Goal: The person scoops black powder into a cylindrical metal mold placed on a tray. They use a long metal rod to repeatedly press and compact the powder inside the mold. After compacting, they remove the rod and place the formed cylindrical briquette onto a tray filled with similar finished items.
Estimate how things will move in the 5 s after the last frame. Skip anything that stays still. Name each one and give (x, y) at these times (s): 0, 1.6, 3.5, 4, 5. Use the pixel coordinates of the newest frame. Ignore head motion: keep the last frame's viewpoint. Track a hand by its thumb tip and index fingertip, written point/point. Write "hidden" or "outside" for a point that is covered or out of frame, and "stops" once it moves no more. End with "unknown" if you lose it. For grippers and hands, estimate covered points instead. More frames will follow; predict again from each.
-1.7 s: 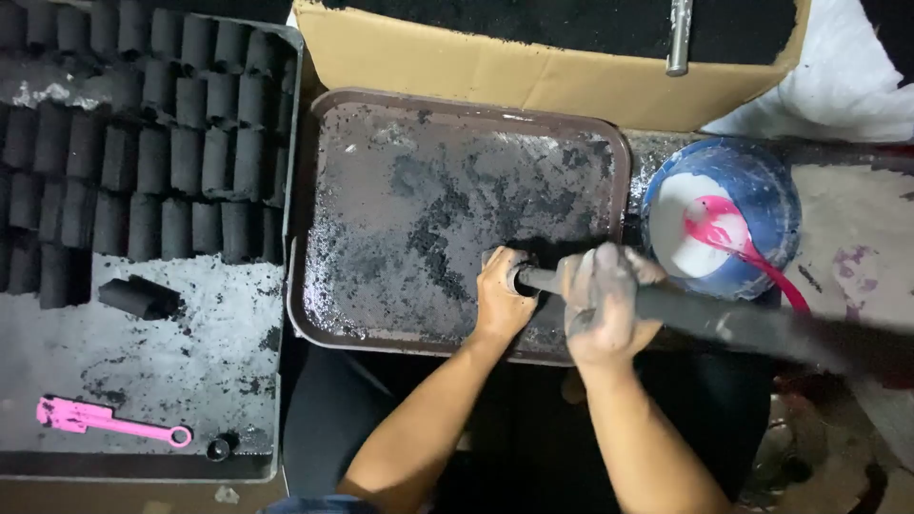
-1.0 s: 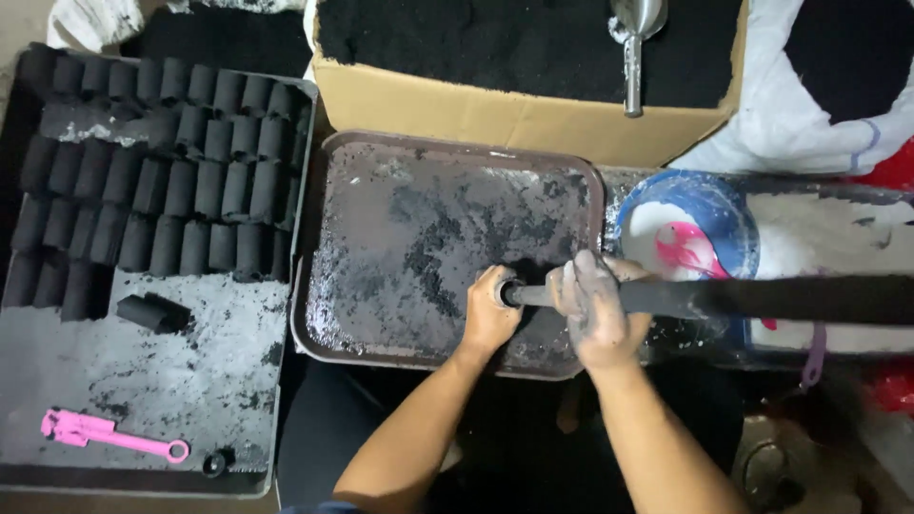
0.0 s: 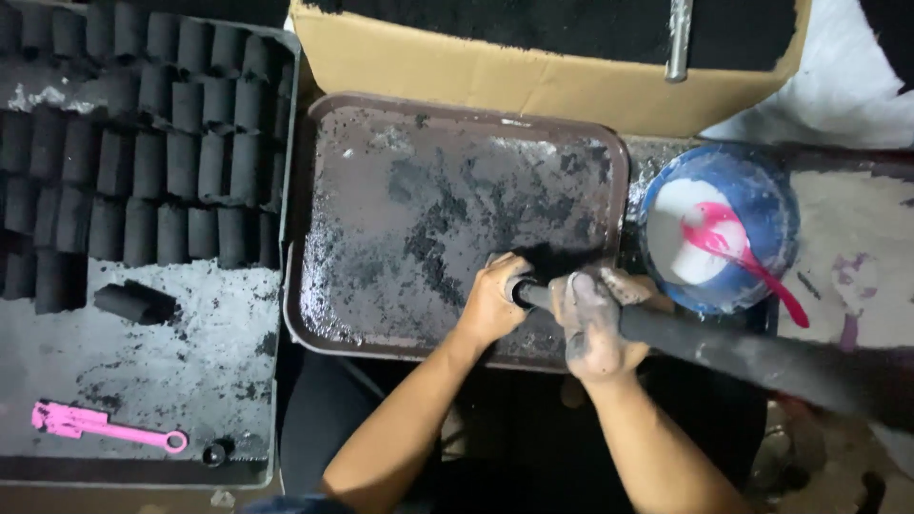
long dark metal rod: (671, 334) (620, 332) (604, 365) (652, 377) (673, 322)
left hand: (538, 286)/(529, 285) (542, 307)/(535, 293) (529, 297)/(528, 291) (544, 287)/(526, 285) (545, 291)/(532, 296)
right hand: (562, 288)/(569, 302) (575, 280)/(597, 298) (562, 325)/(576, 338) (582, 301)/(587, 351) (582, 288)/(581, 307)

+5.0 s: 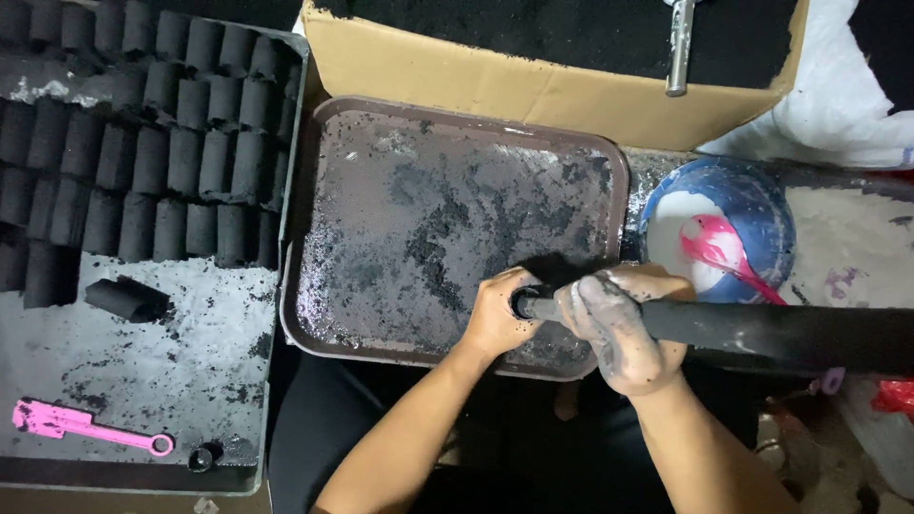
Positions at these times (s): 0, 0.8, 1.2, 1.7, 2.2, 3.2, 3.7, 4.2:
long dark metal rod: (685, 323) (621, 346) (673, 370) (642, 392) (637, 278) (701, 369) (695, 379) (637, 375)
left hand: (548, 295)/(536, 300) (543, 286)/(537, 290) (529, 299)/(533, 292) (531, 291)/(533, 287) (536, 274)/(530, 285) (537, 300)/(538, 289) (536, 294)/(538, 291) (532, 291)/(536, 289)
right hand: (593, 287)/(592, 307) (587, 294)/(597, 323) (636, 323)/(631, 346) (598, 339)/(601, 358) (612, 282)/(582, 262) (811, 359)/(783, 405) (689, 353)/(678, 374) (579, 323)/(602, 347)

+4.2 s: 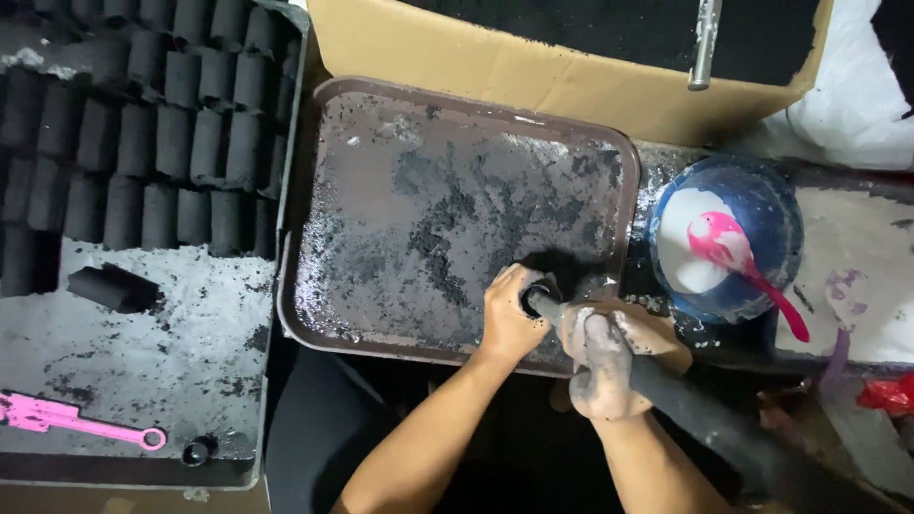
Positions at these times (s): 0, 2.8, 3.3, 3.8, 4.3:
long dark metal rod: (657, 385) (754, 368) (695, 297) (682, 322) (678, 362)
left hand: (541, 291)/(546, 288) (562, 316)/(554, 309) (562, 312)/(545, 311) (560, 303)/(546, 306) (543, 311)/(544, 299)
right hand: (598, 330)/(620, 355) (790, 331)/(764, 359) (631, 293)/(647, 334) (579, 278)/(608, 323) (594, 294)/(611, 312)

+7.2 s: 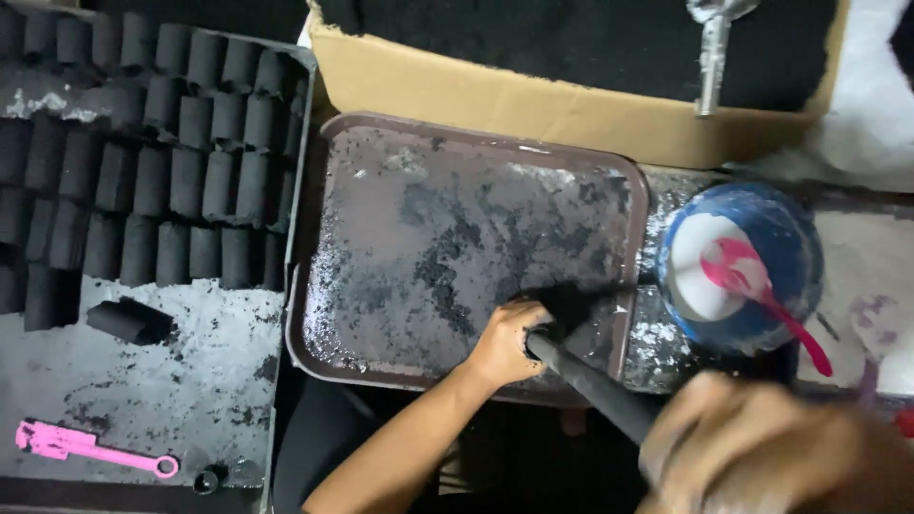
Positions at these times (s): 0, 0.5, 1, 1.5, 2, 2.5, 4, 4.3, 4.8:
long dark metal rod: (636, 417) (677, 432) (707, 443) (699, 428) (703, 375) (621, 449) (721, 410) (794, 446) (749, 334)
left hand: (559, 336)/(551, 333) (556, 341)/(549, 329) (545, 340)/(551, 333) (554, 336)/(556, 329) (567, 329)/(550, 331) (552, 329)/(551, 339) (567, 339)/(554, 335) (563, 341)/(552, 318) (567, 361)/(556, 333)

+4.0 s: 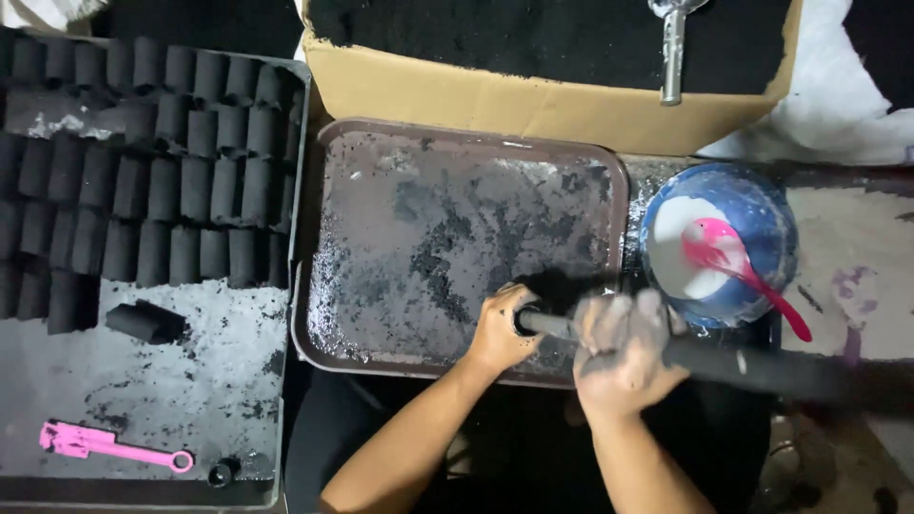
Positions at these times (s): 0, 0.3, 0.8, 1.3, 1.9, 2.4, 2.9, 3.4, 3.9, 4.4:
long dark metal rod: (678, 354) (730, 367) (703, 287) (674, 308) (629, 458) (590, 417) (477, 458) outside outside (313, 503)
cylindrical metal mold: (523, 318) (524, 313) (525, 326) (474, 321) (344, 350) (261, 404) (169, 453) (182, 433) (185, 431) (184, 426)
left hand: (551, 316)/(538, 313) (549, 321)/(537, 298) (551, 335)/(539, 310) (506, 312)/(489, 316) (295, 315)/(330, 323) (205, 384)/(238, 398) (146, 425)/(160, 437) (160, 410)/(166, 417) (169, 409)/(176, 413) (169, 405)/(176, 408)
right hand: (633, 304)/(639, 323) (786, 356)/(753, 378) (675, 252)/(657, 290) (640, 280)/(610, 314) (608, 457)/(602, 411) (609, 430)/(572, 424) unknown

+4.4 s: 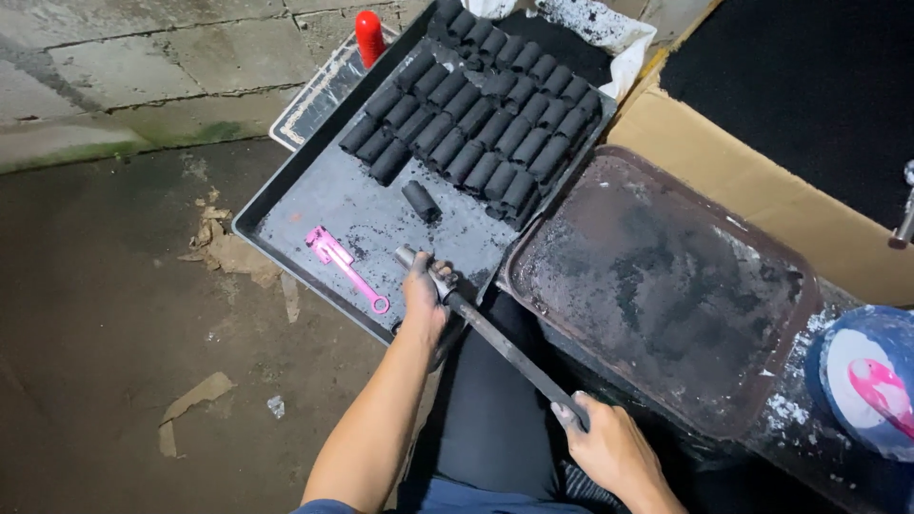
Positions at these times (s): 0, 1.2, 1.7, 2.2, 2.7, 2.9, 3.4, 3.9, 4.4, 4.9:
long dark metal rod: (520, 361) (519, 361) (522, 347) (513, 330) (545, 352) (583, 357) (758, 418) (819, 403) (808, 344) (801, 344)
cylindrical metal mold: (424, 273) (426, 273) (458, 285) (457, 284) (505, 308) (546, 308) (699, 323) (690, 272) (730, 364) (779, 370)
left hand: (426, 253)/(428, 258) (430, 254)/(429, 262) (467, 266)/(460, 273) (465, 265)/(462, 273) (511, 288)/(511, 300) (556, 291)/(555, 301) (717, 308)/(712, 318) (716, 267)/(706, 260) (755, 388)/(742, 359) (769, 383)/(764, 349)
right hand: (559, 411)/(576, 400) (556, 405)/(570, 402) (549, 381)/(561, 397) (541, 359)/(553, 361) (567, 376)/(581, 380) (607, 392)/(620, 390) (758, 460)/(744, 483) (805, 453)/(780, 467) (781, 397)/(803, 406) (767, 414)/(798, 411)

